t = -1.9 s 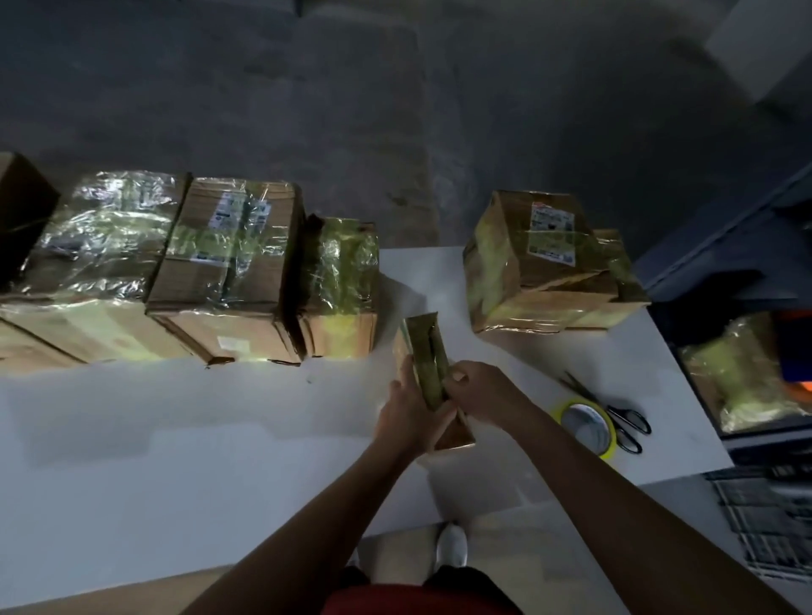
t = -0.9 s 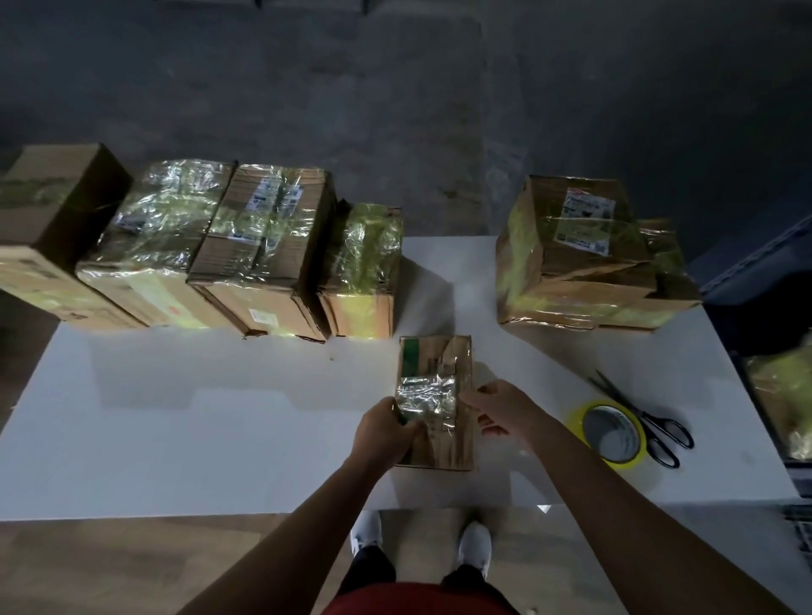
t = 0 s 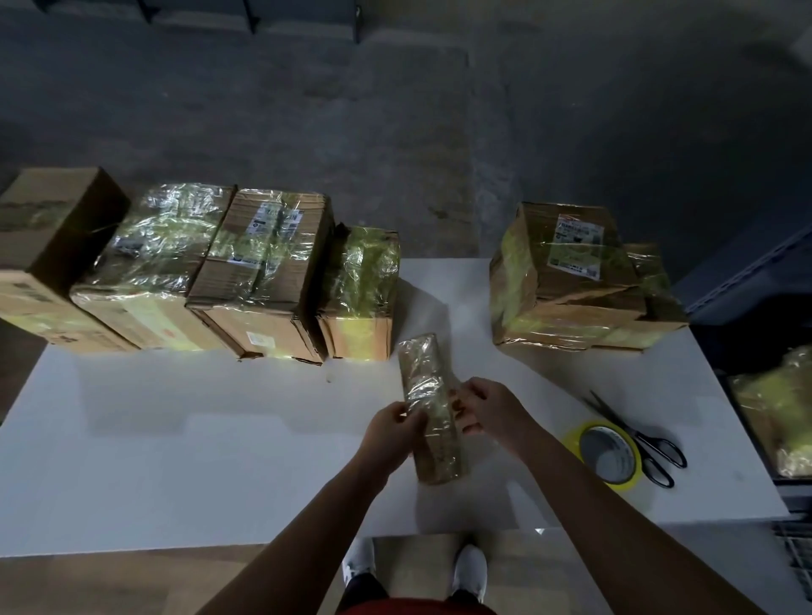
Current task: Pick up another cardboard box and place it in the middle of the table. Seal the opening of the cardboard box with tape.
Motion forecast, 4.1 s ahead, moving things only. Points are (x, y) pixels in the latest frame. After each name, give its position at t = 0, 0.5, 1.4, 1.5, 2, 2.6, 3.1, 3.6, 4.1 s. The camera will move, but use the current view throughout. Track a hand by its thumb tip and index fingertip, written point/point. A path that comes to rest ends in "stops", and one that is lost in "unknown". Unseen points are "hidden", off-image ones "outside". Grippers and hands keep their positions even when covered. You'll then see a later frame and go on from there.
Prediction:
yellow tape roll: (604, 454) (604, 454) (604, 454) (604, 454) (604, 454) (605, 457) (588, 449) (523, 397) (474, 394)
left hand: (424, 408)/(427, 413) (392, 421)/(398, 431) (421, 417)/(380, 413) (423, 412)/(381, 410) (422, 417)/(391, 408) (548, 419)/(543, 408) (544, 444)/(531, 430) (489, 407)/(500, 412) (458, 384)/(450, 385)
right hand: (453, 388)/(454, 399) (455, 424)/(462, 410) (462, 422)/(467, 403) (462, 421)/(467, 404) (474, 412)/(477, 409) (593, 429)/(592, 420) (605, 450)/(613, 454) (529, 414)/(543, 379) (495, 409)/(496, 366)

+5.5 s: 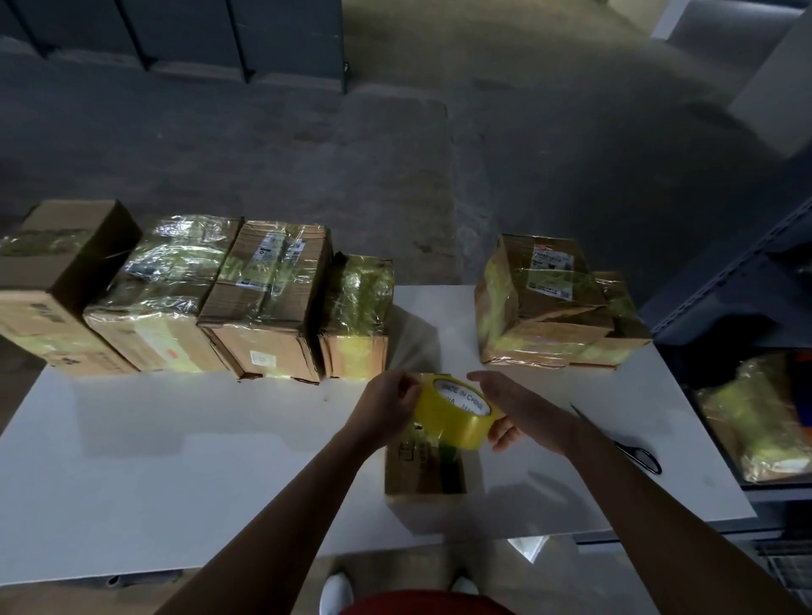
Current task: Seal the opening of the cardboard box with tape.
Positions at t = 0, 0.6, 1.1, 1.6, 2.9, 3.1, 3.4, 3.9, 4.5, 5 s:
small cardboard box with green stripe: (425, 444) (425, 444) (425, 444) (425, 444) (421, 433) (422, 433) (423, 433) (425, 432) (423, 430) (415, 413)
yellow tape roll: (454, 411) (439, 395) (439, 398) (449, 415) (433, 418) (434, 414) (463, 412) (480, 430) (481, 432) (459, 393)
left hand: (419, 383)/(422, 391) (407, 400)/(409, 410) (393, 388)/(391, 410) (377, 405)/(375, 416) (394, 412)/(396, 432) (394, 418)/(391, 436) (393, 419)/(394, 432) (422, 423)/(390, 424) (467, 442)/(416, 406) (433, 424)/(393, 392)
right hand: (477, 379)/(465, 379) (462, 364)/(458, 384) (445, 368)/(457, 392) (435, 388)/(459, 405) (424, 398)/(446, 413) (422, 402)/(444, 411) (454, 406)/(481, 414) (464, 420)/(489, 428) (462, 415)/(483, 420) (442, 385)/(465, 391)

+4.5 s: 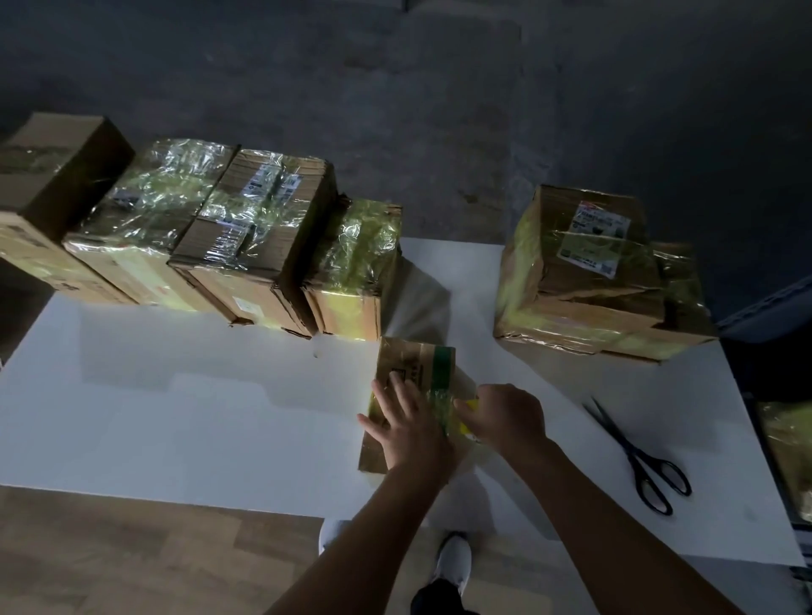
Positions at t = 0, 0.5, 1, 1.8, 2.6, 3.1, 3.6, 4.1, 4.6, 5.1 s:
small cardboard box with green stripe: (409, 404) (395, 388) (387, 387) (380, 374) (400, 403) (400, 399) (399, 395) (408, 388) (398, 385) (401, 388)
yellow tape roll: (472, 417) (438, 377) (459, 384) (424, 388) (390, 389) (470, 396) (470, 406) (464, 383) (463, 381) (450, 394)
left hand: (458, 423)/(407, 376) (413, 403)/(379, 359) (391, 402)/(373, 358) (404, 429)/(378, 368) (376, 433)/(376, 387) (381, 435)/(377, 397) (448, 429)/(383, 384) (436, 419)/(403, 387) (408, 413)/(390, 381) (388, 416)/(384, 382)
right hand: (456, 394)/(481, 402) (423, 363)/(452, 373) (437, 364)/(481, 377) (396, 373)/(427, 381) (381, 372)/(395, 377) (451, 375)/(491, 388) (456, 390)/(482, 405) (449, 362)/(480, 376) (445, 362)/(481, 379) (429, 376)/(462, 390)

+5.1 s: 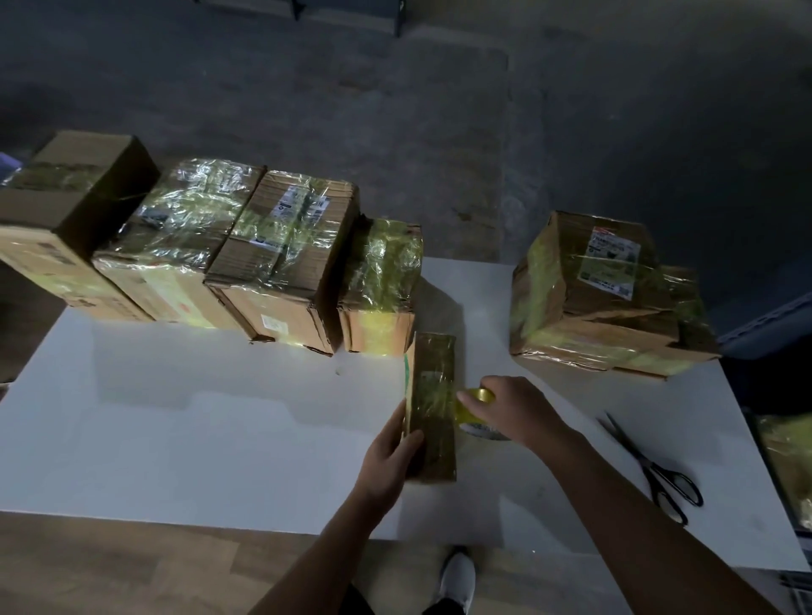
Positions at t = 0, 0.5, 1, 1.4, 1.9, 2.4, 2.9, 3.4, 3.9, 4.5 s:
small cardboard box with green stripe: (431, 406) (420, 392) (427, 412) (437, 413) (437, 416) (438, 417) (439, 415) (452, 403) (468, 386) (474, 382)
yellow tape roll: (480, 412) (463, 409) (467, 401) (494, 405) (472, 400) (493, 414) (510, 426) (523, 433) (539, 477) (535, 466)
left hand: (421, 435)/(413, 400) (443, 436)/(407, 371) (422, 442)/(405, 394) (424, 443)/(407, 397) (426, 455)/(426, 392) (436, 442)/(420, 392) (449, 442)/(424, 390) (493, 452)/(461, 380) (488, 439)/(490, 382) (480, 426)/(506, 380)
right hand: (458, 394)/(491, 408) (440, 389)/(469, 401) (456, 380)/(492, 399) (475, 381)/(516, 401) (455, 380)/(481, 397) (479, 400)/(515, 414) (493, 410)/(519, 426) (511, 413)/(525, 424) (534, 433)/(553, 463) (563, 449)/(569, 479)

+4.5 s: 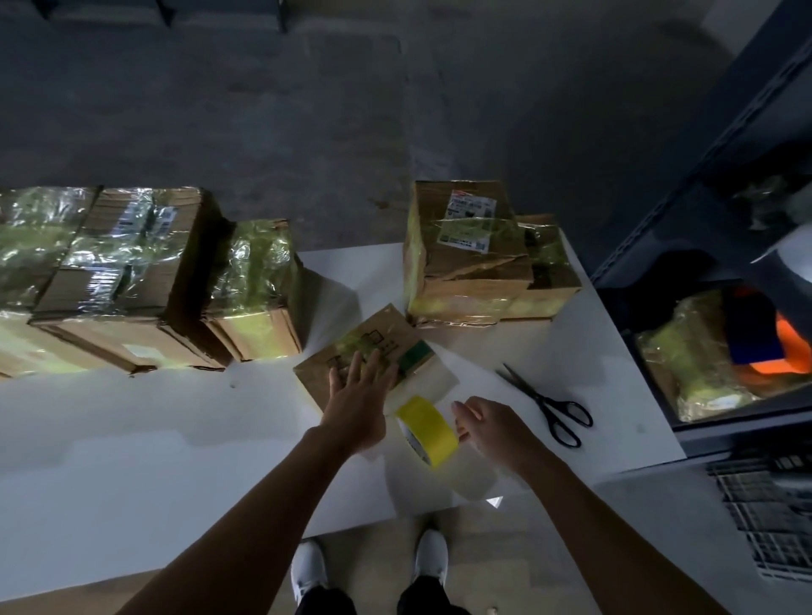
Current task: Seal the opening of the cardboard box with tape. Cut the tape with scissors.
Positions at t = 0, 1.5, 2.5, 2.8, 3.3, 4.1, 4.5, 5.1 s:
small cardboard box with green stripe: (364, 363) (361, 365) (364, 372) (366, 380) (365, 392) (368, 398) stops
yellow tape roll: (426, 431) (426, 431) (365, 459) (383, 465) (383, 471) (378, 499) stops
black-handled scissors: (548, 406) (464, 393) (418, 392) (419, 396) (427, 410) (443, 427) (463, 431) (428, 442)
left hand: (377, 404)/(395, 353) (395, 384)/(368, 369) (381, 453)/(362, 392) (405, 461)/(349, 396) (389, 473)/(344, 412) (382, 470)/(344, 408) (379, 477)/(347, 408) (382, 479)/(346, 409)
right hand: (453, 405)/(464, 432) (470, 410)/(465, 402) (423, 417)/(418, 397) (432, 409)/(420, 402) (437, 405)/(430, 419) (442, 420)/(450, 441) (468, 436)/(467, 440) (433, 442)/(435, 451)

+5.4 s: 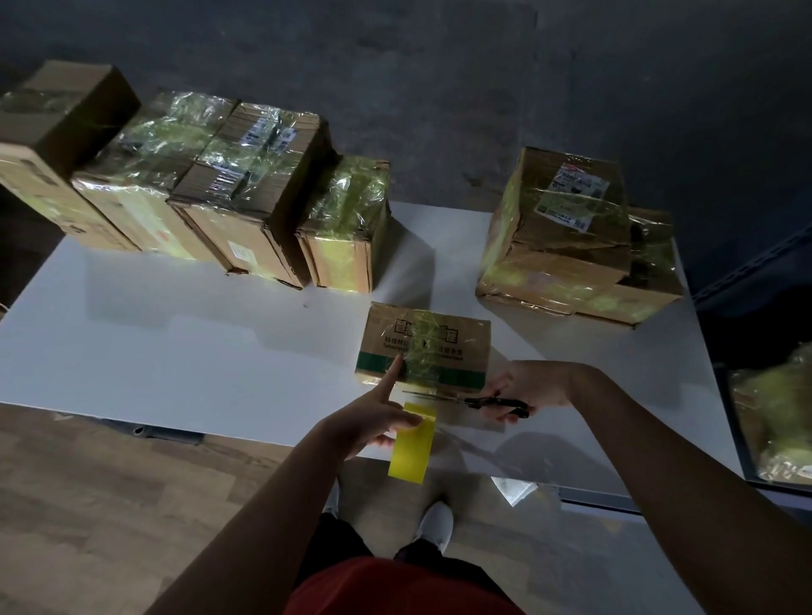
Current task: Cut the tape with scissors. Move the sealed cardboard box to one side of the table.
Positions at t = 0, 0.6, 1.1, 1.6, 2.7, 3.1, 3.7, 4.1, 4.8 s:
small cardboard box with green stripe: (424, 350) (424, 350) (424, 350) (424, 349) (423, 349) (423, 349) (424, 347) (432, 350) (458, 310)
yellow tape roll: (411, 443) (411, 443) (410, 443) (420, 448) (549, 412) stops
black-handled scissors: (475, 402) (478, 407) (479, 411) (507, 422) (584, 401) (598, 416) stops
left hand: (418, 422)/(400, 351) (418, 422)/(400, 351) (416, 426)/(402, 352) (423, 436)/(410, 359) (517, 399)/(525, 400) (497, 372)/(512, 375) (414, 362)/(390, 317) (423, 385)/(409, 321) (448, 337)/(433, 298)
right hand: (479, 410)/(478, 413) (477, 421)/(478, 414) (481, 430)/(478, 417) (513, 442)/(503, 431) (594, 424)/(611, 402) (563, 385)/(559, 364) (474, 361)/(487, 359) (494, 356)/(495, 370) (497, 284)/(507, 296)

